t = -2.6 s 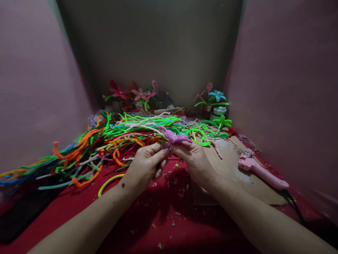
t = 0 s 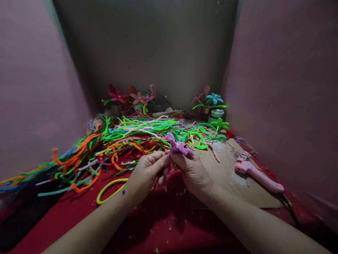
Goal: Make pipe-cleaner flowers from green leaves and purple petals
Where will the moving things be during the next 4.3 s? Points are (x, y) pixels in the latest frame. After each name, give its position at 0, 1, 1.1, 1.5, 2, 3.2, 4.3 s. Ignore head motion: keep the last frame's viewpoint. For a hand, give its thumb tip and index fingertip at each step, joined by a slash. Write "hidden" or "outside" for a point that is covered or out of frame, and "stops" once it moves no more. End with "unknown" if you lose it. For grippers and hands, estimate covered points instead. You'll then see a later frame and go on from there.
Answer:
purple pipe-cleaner flower: (177, 147) (178, 147) (178, 149) (174, 146) (174, 147) (176, 147) (170, 155)
left hand: (171, 158)/(170, 169) (173, 165)/(173, 162) (171, 162)/(171, 169) (170, 159)/(166, 168) (170, 161)/(168, 168) (171, 159)/(172, 170) (166, 162)/(162, 174)
right hand: (173, 155)/(172, 156) (172, 155)/(169, 153) (170, 156)/(166, 155) (170, 157)/(167, 154) (172, 159)/(170, 164) (173, 158)/(172, 159) (174, 160)/(167, 162)

